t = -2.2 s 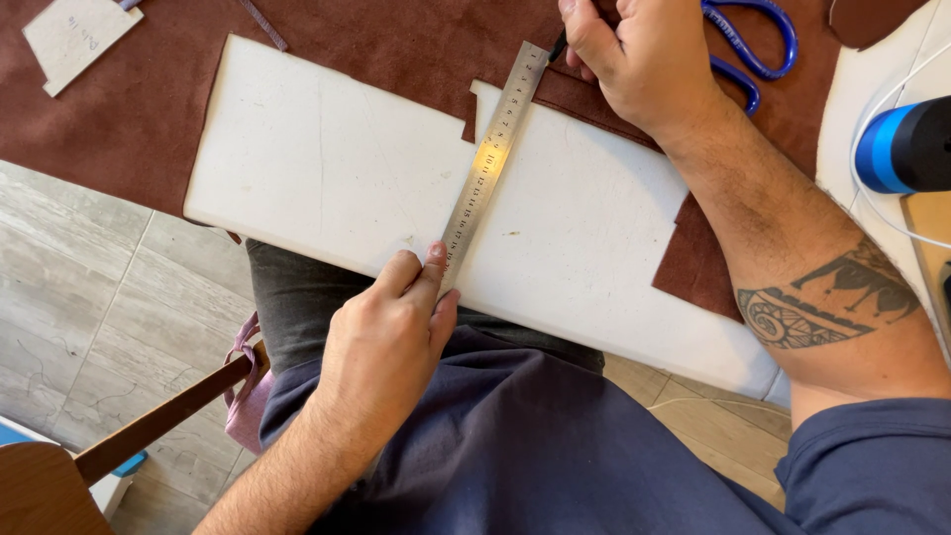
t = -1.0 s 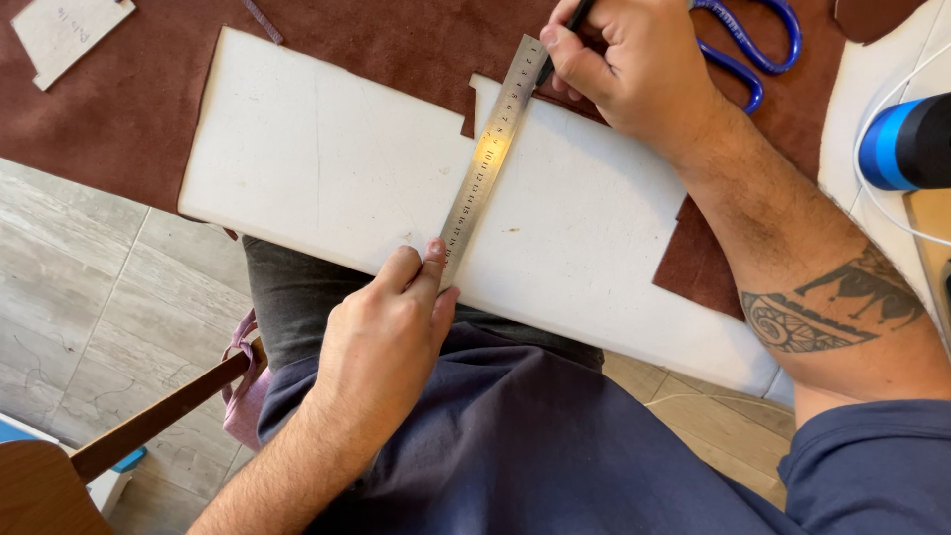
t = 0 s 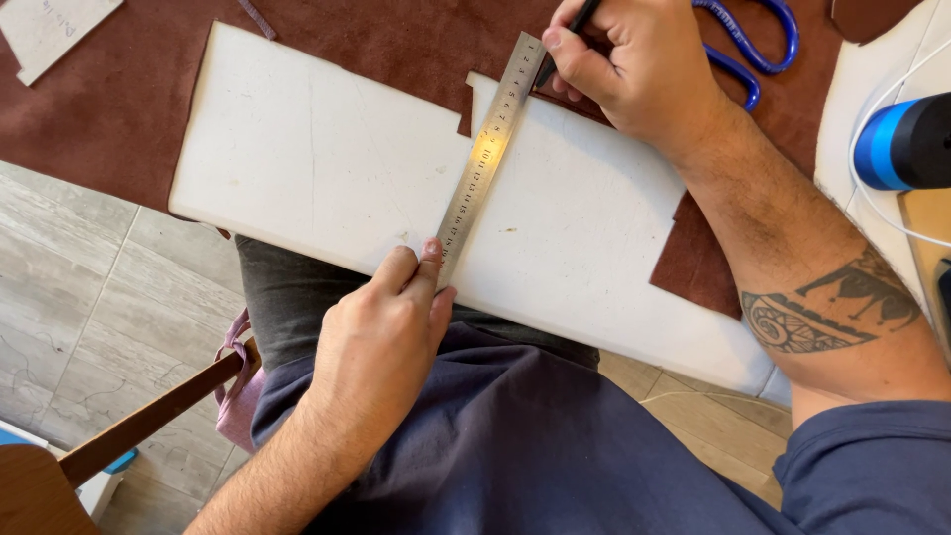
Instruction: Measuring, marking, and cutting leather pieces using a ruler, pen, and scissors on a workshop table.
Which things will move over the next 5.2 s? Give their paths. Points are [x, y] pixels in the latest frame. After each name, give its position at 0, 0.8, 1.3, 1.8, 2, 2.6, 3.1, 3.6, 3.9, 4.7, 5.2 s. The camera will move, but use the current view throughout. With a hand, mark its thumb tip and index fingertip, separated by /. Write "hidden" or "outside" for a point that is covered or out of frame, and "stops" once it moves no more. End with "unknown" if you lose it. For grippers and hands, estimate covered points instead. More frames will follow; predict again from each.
steel ruler: [468, 195] [464, 195] [461, 195] [461, 196] [461, 196] [462, 195] [233, 24] outside outside outside outside
black pen: [578, 19] [568, 36] [565, 36] [566, 37] [566, 37] outside outside outside stops
blue-handled scissors: [728, 27] [728, 27] [728, 27] [728, 27] [728, 27] [728, 27] [728, 27] outside [679, 19] [554, 184] [485, 44]
left hand: [449, 295]/[427, 239] [448, 291]/[425, 237] [447, 293]/[426, 239] [448, 292]/[425, 239] [448, 293]/[425, 239] [447, 292]/[426, 238] [227, 94]/[200, 38] outside outside [500, 65]/[486, 81] [491, 37]/[472, 70]
right hand: [548, 26]/[550, 56] outside/[580, 19] stops

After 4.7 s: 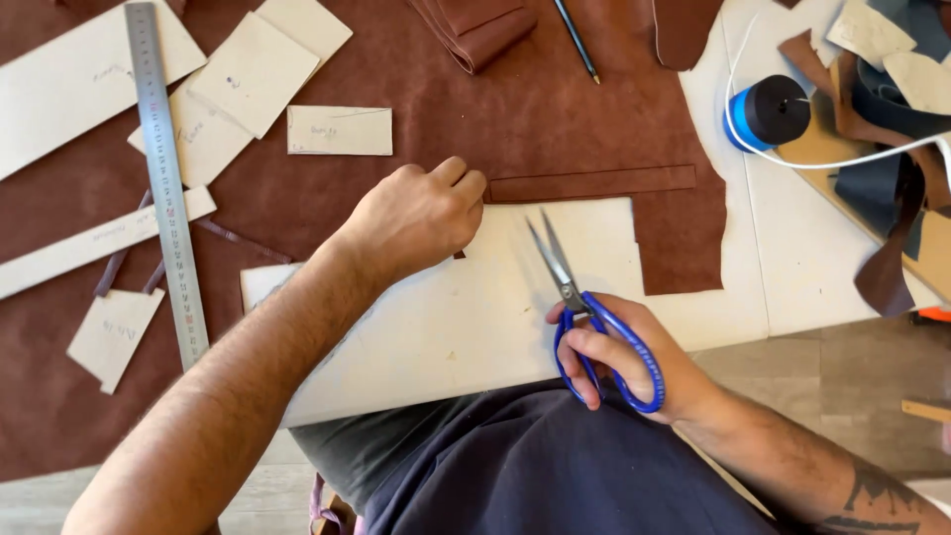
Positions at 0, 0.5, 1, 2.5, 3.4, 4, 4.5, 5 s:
blue-handled scissors: [580, 306] [509, 256] [497, 237] [497, 235] [499, 235] [713, 307] [837, 256] [845, 245]
large brown leather hide: [431, 119] [431, 119] [431, 119] [431, 119] [431, 119] [431, 119] [431, 119] [447, 143]
left hand: [459, 198]/[454, 213] [454, 194]/[448, 217] [454, 191]/[450, 211] [468, 188]/[458, 201] [462, 192]/[456, 206] [494, 173]/[485, 200] [672, 267]/[660, 234] [733, 257]/[728, 239]
right hand: [571, 324]/[548, 327] [510, 272]/[489, 287] [504, 251]/[482, 269] [496, 250]/[481, 269] [496, 250]/[480, 271] [690, 329]/[657, 334] [801, 289]/[767, 270] [823, 278]/[791, 271]

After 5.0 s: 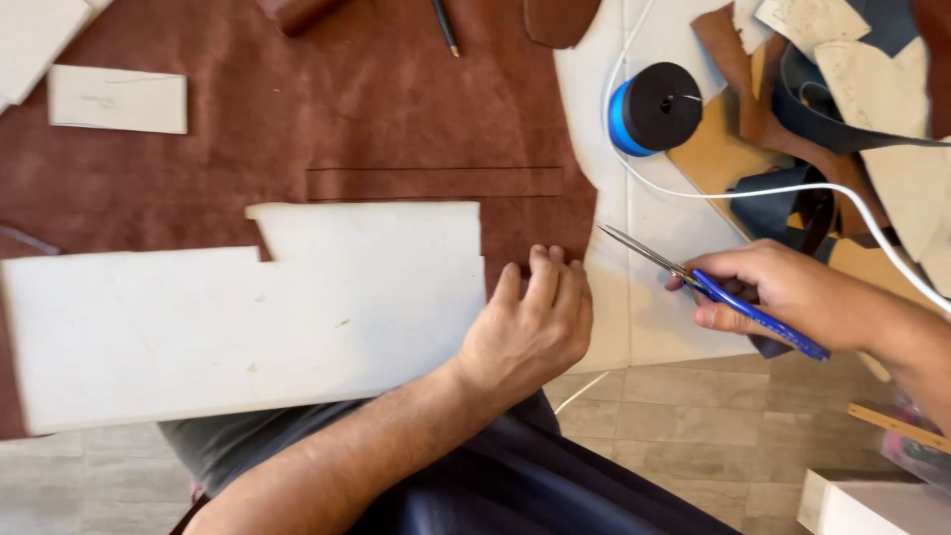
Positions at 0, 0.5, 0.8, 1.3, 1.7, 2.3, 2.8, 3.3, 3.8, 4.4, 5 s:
blue-handled scissors: [703, 285] [702, 285] [656, 290] [638, 272] [644, 272] [627, 270] [635, 271] [638, 270] [612, 267] [615, 269] [602, 265]
large brown leather hide: [267, 119] [315, 136] [315, 150] [314, 162] [315, 172] [321, 181] [326, 188] stops
left hand: [567, 289]/[571, 266] [534, 348]/[536, 323] [515, 378]/[529, 338] [511, 366]/[523, 336] [501, 368]/[517, 336] [499, 370]/[515, 336] [499, 366]/[513, 336] [498, 367]/[513, 337] [501, 368]/[517, 337] [493, 371]/[514, 338] [494, 383]/[519, 347]
right hand: [688, 316]/[667, 299] [701, 326]/[674, 307] [662, 334]/[648, 314] [641, 311]/[632, 293] [638, 305]/[660, 297] [622, 305]/[642, 288] [628, 303]/[650, 288] [633, 304]/[637, 288] [606, 302]/[627, 283] [604, 301]/[638, 280] [596, 301]/[611, 282]

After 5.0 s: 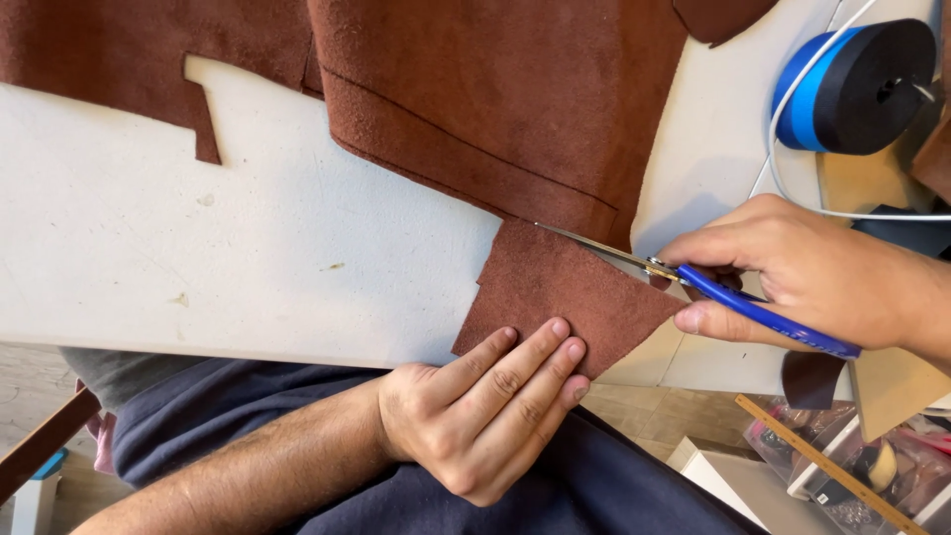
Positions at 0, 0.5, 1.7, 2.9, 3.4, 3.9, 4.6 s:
blue-handled scissors: [687, 276] [677, 274] [666, 266] [653, 258] [653, 241] [648, 242] [643, 254]
large brown leather hide: [334, 45] [331, 47] [333, 42] [333, 29] [348, 20] outside outside
left hand: [548, 430]/[581, 377] [545, 428]/[580, 377] [544, 430]/[575, 389] [548, 434]/[578, 389] [539, 346]/[537, 333] [510, 218]/[476, 268] [509, 228]/[468, 277]
right hand: [666, 320]/[686, 298] [655, 310]/[694, 295] [646, 304]/[669, 284] [641, 301]/[634, 266] [636, 278]/[637, 260] [630, 282]/[638, 261] [636, 308]/[623, 268]

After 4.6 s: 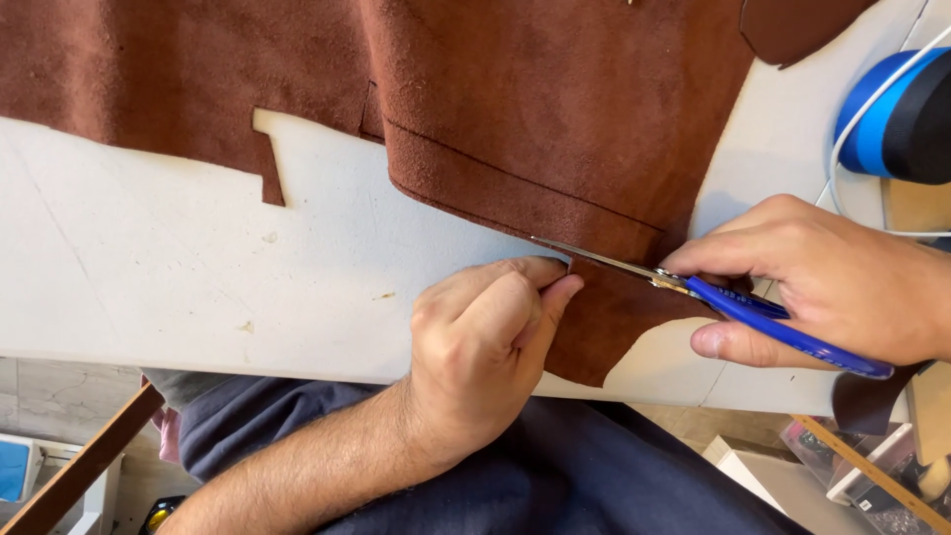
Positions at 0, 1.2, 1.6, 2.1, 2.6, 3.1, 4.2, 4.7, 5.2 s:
blue-handled scissors: [692, 285] [692, 291] [687, 287] [674, 281] [666, 279] [664, 273] [659, 266] [654, 257] [661, 247]
left hand: [565, 274]/[525, 320] [569, 277]/[536, 317] [570, 279]/[535, 321] [568, 283]/[541, 318] [567, 288]/[548, 316] [572, 293]/[540, 331] [569, 303]/[557, 328] [568, 310]/[557, 338] [575, 315]/[560, 340]
right hand: [685, 341]/[671, 297] [676, 328]/[671, 301] [671, 321]/[681, 300] [652, 316]/[673, 303] [649, 314]/[646, 293] [642, 310]/[663, 294] [636, 306]/[634, 276] [637, 303]/[632, 265] [641, 288]/[647, 262]

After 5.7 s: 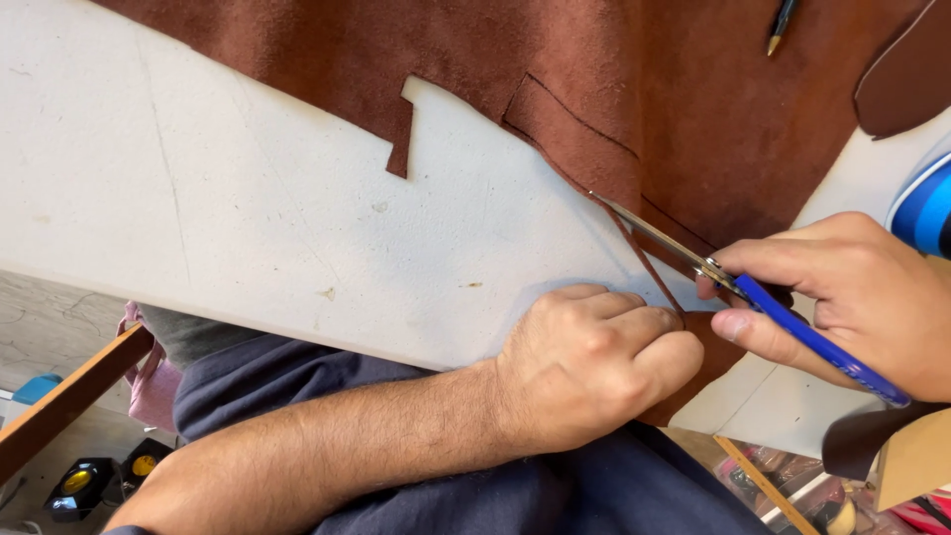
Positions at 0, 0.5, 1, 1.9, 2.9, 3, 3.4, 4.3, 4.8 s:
blue-handled scissors: [739, 284] [731, 272] [734, 276] [730, 265] [707, 249] [705, 248] [695, 240] [677, 225] [679, 224]
large brown leather hide: [553, 48] [554, 46] [559, 42] [560, 34] outside outside outside outside outside
left hand: [677, 335]/[657, 359] [679, 341]/[671, 356] [679, 351]/[680, 351] [680, 365]/[662, 374] [679, 371]/[660, 382] [680, 369]/[661, 382] [681, 378]/[682, 373] [687, 373]/[681, 379] [692, 373]/[668, 388]
right hand: [716, 319]/[708, 291] [704, 311]/[700, 276] [700, 309]/[709, 289] [698, 294]/[716, 291] [676, 283]/[731, 287] [677, 281]/[735, 288] [668, 285]/[683, 270] [651, 264]/[687, 266] [652, 256]/[728, 260]

